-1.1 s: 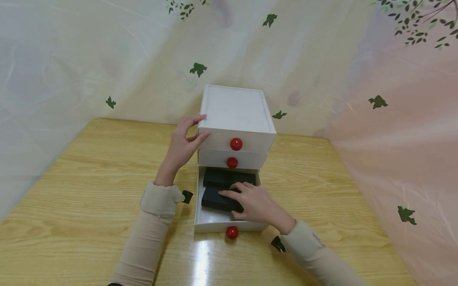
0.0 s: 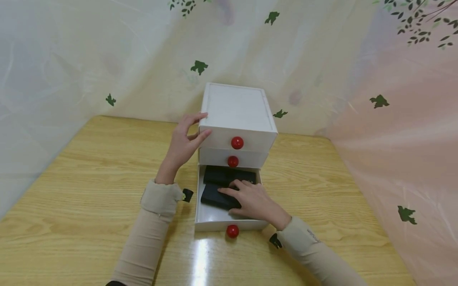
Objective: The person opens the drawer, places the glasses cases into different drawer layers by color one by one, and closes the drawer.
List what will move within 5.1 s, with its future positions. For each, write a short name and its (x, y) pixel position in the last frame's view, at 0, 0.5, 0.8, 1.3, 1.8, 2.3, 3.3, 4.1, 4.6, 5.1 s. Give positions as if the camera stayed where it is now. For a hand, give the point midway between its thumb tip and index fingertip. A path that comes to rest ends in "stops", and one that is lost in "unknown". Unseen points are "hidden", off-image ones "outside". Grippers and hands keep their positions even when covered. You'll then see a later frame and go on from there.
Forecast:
white drawer with red knob: (231, 223) (231, 223) (231, 223) (231, 223) (231, 223) (231, 223) (231, 223) (232, 224) (231, 221) (232, 209)
right hand: (224, 202) (225, 202) (227, 198) (234, 201) (235, 208) (238, 218) (238, 234) (234, 238) (233, 233) (234, 220)

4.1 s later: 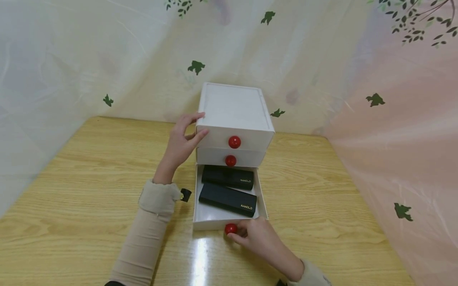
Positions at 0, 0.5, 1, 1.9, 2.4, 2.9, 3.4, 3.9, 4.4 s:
white drawer with red knob: (230, 223) (229, 220) (230, 208) (229, 197) (228, 191) (228, 185) (228, 181) (227, 176) hidden
right hand: (232, 237) (231, 232) (232, 219) (230, 207) (230, 199) (229, 193) (229, 188) (228, 183) unknown

